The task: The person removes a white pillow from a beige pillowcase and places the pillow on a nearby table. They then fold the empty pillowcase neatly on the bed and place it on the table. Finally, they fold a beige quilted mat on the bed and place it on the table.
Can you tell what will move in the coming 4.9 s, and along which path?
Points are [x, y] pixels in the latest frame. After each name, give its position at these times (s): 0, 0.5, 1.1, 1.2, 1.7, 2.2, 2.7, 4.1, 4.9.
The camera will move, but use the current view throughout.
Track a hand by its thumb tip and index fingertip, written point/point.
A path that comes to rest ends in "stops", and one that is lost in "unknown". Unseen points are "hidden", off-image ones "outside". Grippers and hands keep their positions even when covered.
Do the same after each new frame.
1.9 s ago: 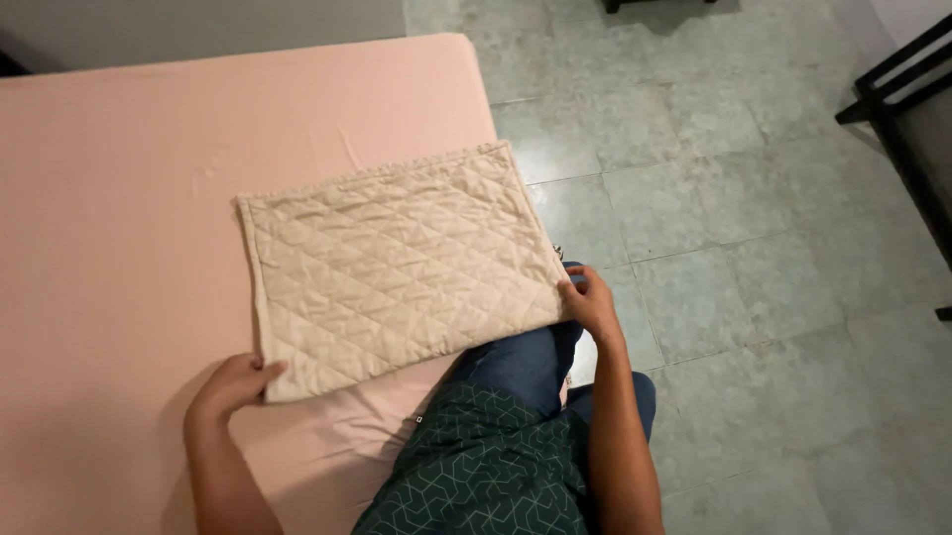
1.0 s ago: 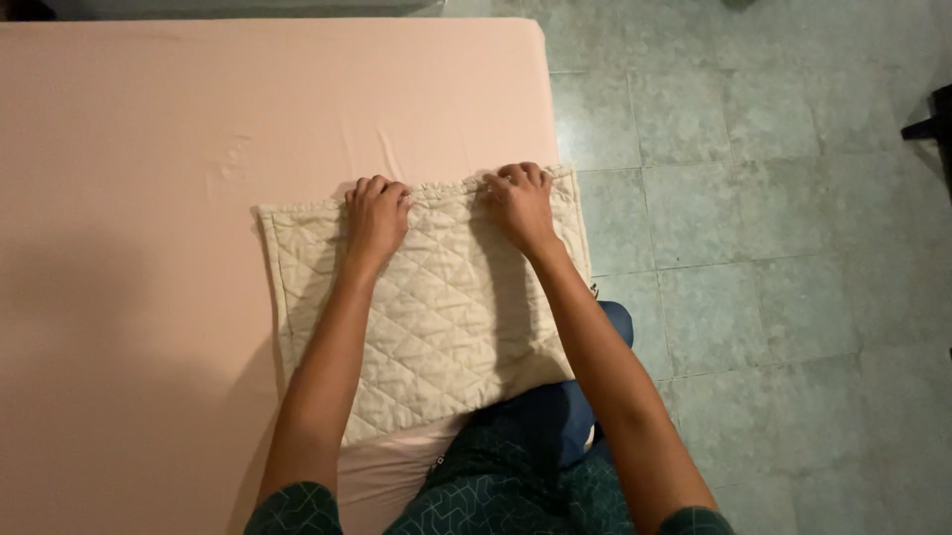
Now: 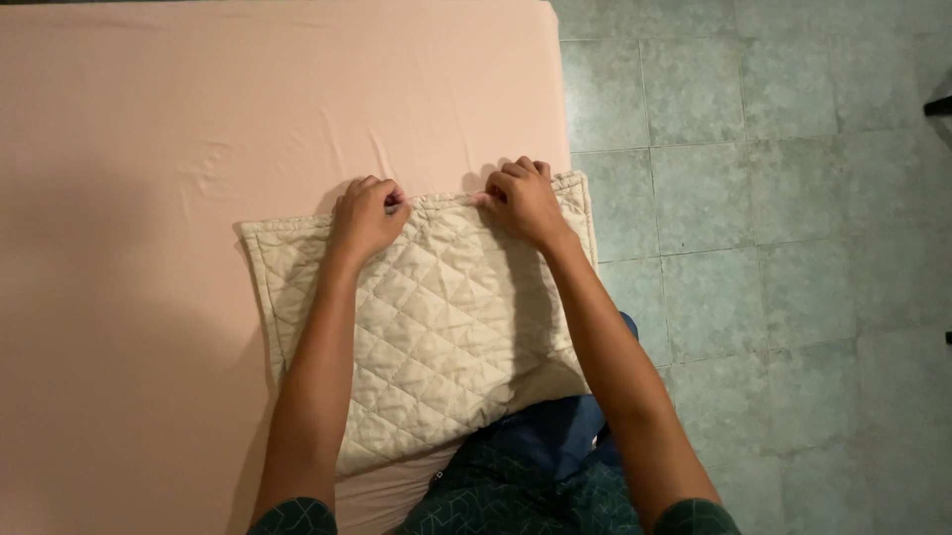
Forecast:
beige quilted mat: [431, 320] [432, 319] [431, 319] [432, 318] [419, 304] [410, 295] [415, 311] [419, 323] [415, 319]
left hand: [407, 211]/[398, 209] [406, 209]/[400, 205] [406, 205]/[399, 204] [406, 202]/[399, 202] [406, 198]/[397, 181] [322, 363]/[283, 348] [288, 381]/[239, 355] [264, 335]/[261, 337] [243, 330]/[243, 331]
right hand: [480, 198]/[492, 192] [483, 194]/[487, 190] [474, 196]/[478, 191] [475, 207]/[475, 187] [529, 293]/[544, 259] [575, 327]/[598, 300] [594, 353]/[605, 318] [578, 255]/[582, 255] [578, 243]/[579, 252]

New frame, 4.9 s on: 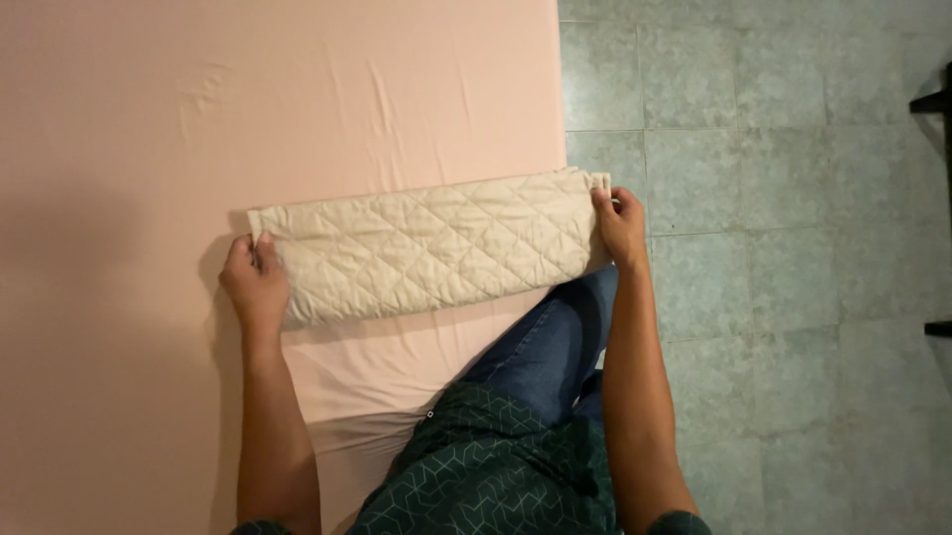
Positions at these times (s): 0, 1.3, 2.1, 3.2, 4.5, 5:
beige quilted mat: [434, 247] [456, 252] [453, 246] [454, 244] [451, 243] [448, 231]
left hand: [269, 238]/[268, 240] [474, 232]/[459, 190] [470, 221]/[460, 186] [470, 218]/[460, 184] [366, 234]/[298, 220] [365, 224]/[294, 216]
right hand: [597, 188]/[597, 198] [497, 238]/[509, 207] [527, 227]/[545, 201] [535, 224]/[553, 198] [548, 229]/[564, 200] [605, 218]/[623, 211]

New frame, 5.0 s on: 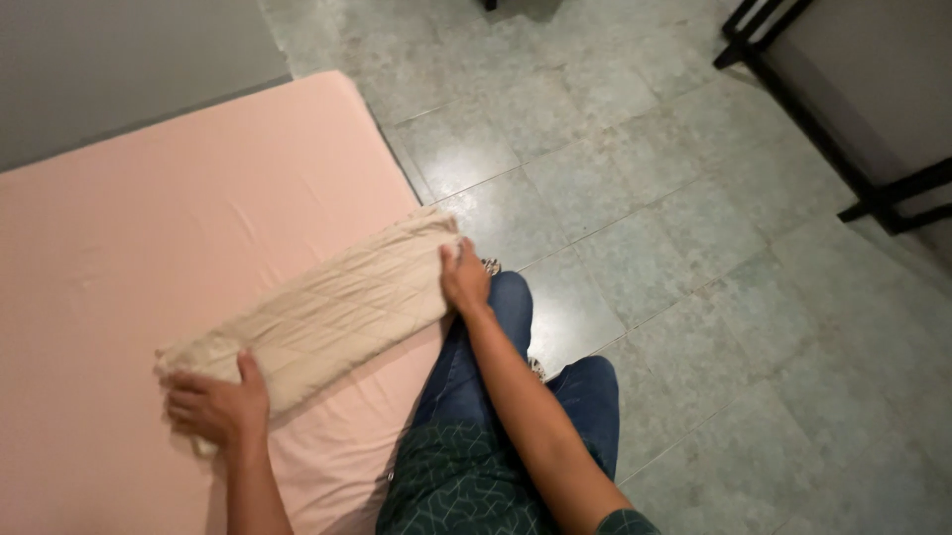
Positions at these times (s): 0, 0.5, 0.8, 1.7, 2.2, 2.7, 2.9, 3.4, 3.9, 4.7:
beige quilted mat: [320, 324] [323, 331] [321, 330] [384, 347] [385, 342] stops
left hand: [241, 354]/[168, 378] [200, 377]/[190, 387] [176, 361]/[171, 364] [242, 335]/[231, 352] [244, 331]/[235, 352] [238, 328]/[230, 349] [239, 329]/[230, 346] [243, 328]/[233, 346] [244, 339]/[230, 355] [270, 350]/[277, 320]
right hand: [445, 250]/[464, 240] [457, 263]/[464, 262] [473, 269]/[473, 262] [530, 321]/[522, 311] [534, 323]/[527, 314] [506, 302]/[526, 264] [433, 297]/[449, 252] [358, 338]/[355, 297] [356, 334]/[355, 295] [372, 318]/[372, 290]

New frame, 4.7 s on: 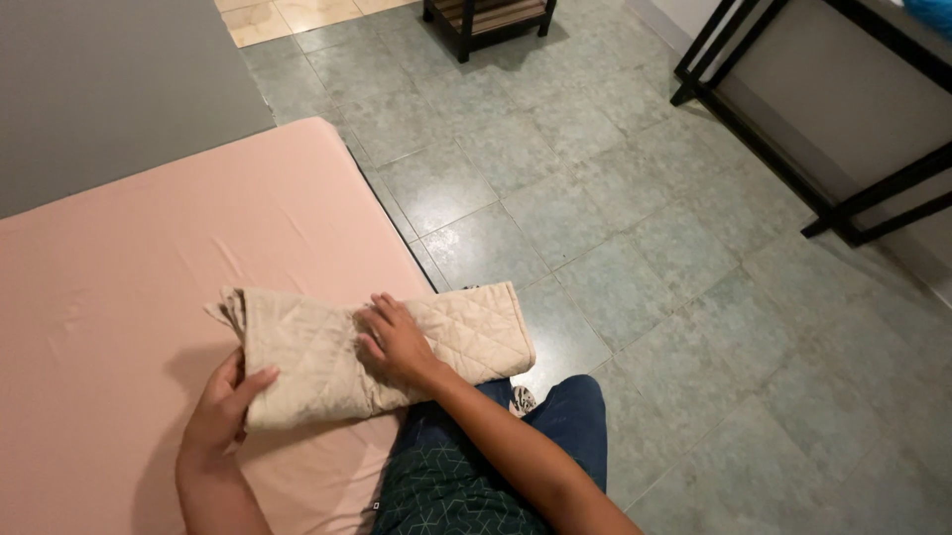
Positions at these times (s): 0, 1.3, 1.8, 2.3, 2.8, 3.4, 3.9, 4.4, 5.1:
beige quilted mat: [372, 357] [422, 329] [432, 336] [356, 271] [330, 326] [347, 317] [341, 313] [343, 314] [350, 320]
left hand: [265, 373]/[270, 345] [468, 316]/[444, 313] [425, 336]/[410, 316] [278, 345]/[255, 343] [376, 365]/[376, 374] [327, 397]/[313, 399] [330, 387]/[326, 380] [360, 391]/[341, 381] [334, 401]/[332, 395]
right hand: [363, 337]/[361, 310] [494, 303]/[509, 293] [513, 298]/[501, 305] [442, 228]/[452, 203] [307, 316]/[290, 304] [367, 390]/[347, 363] [378, 376]/[361, 345] [350, 386]/[331, 362] [358, 393]/[338, 382]

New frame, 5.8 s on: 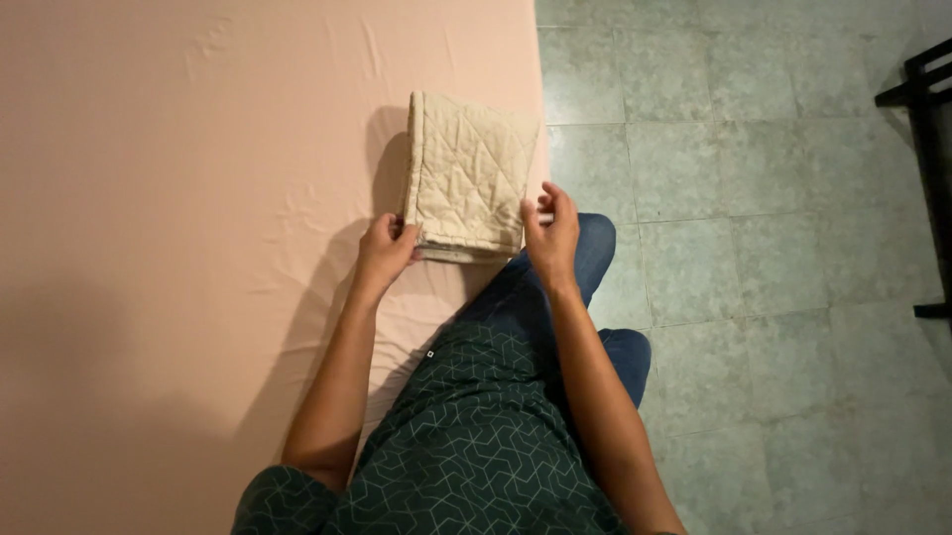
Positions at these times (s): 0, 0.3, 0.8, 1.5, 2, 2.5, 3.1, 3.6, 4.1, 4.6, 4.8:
beige quilted mat: [469, 178] [471, 188] [477, 177] [474, 201] [470, 212] [472, 209] [475, 194] [515, 193] [698, 107] [776, 75] [795, 52]
left hand: [417, 231]/[409, 227] [430, 217]/[408, 234] [455, 206]/[429, 202] [476, 169]/[452, 121] [480, 179]/[470, 138] [471, 179]/[422, 149] [451, 174]/[413, 159] [497, 156]/[494, 163] [694, 47]/[688, 72] [768, 51]/[732, 57] [785, 27]/[756, 30]
right hand: [524, 204]/[543, 187] [492, 234]/[512, 242] [521, 213]/[515, 209] [502, 181]/[535, 141] [478, 191]/[495, 154] [482, 190]/[510, 153] [496, 179]/[514, 148] [543, 183]/[547, 144] [753, 108]/[714, 115] [826, 76]/[789, 95] [847, 54]/[802, 77]

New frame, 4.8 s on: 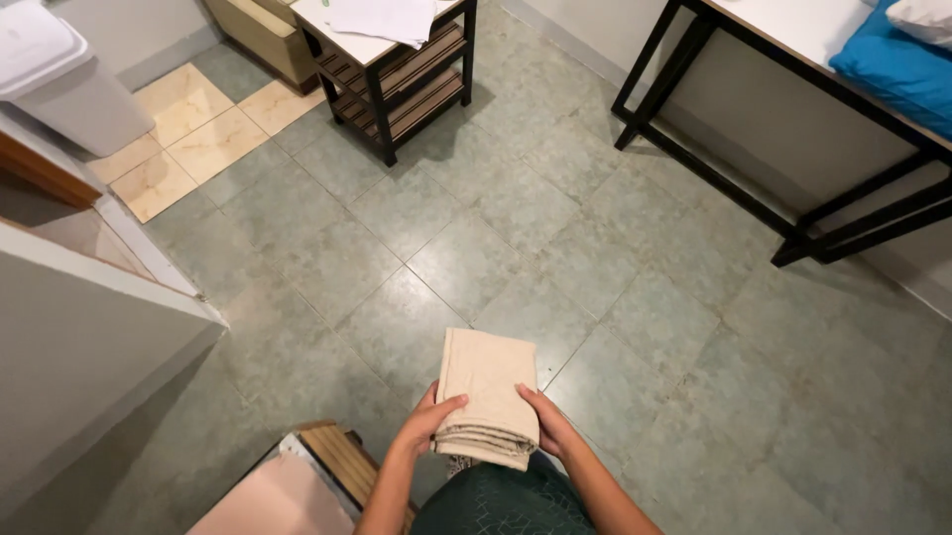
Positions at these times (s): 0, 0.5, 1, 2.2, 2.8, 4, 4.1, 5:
beige quilted mat: [488, 395] [503, 261] [562, 157] outside outside outside outside outside
left hand: [463, 401]/[450, 380] [474, 279]/[470, 272] [542, 142]/[515, 181] outside/[605, 18] outside outside outside [537, 2]/outside
right hand: [521, 391]/[510, 392] [528, 284]/[519, 286] [576, 195]/[585, 203] [663, 15]/[648, 44] outside outside outside [553, 11]/outside

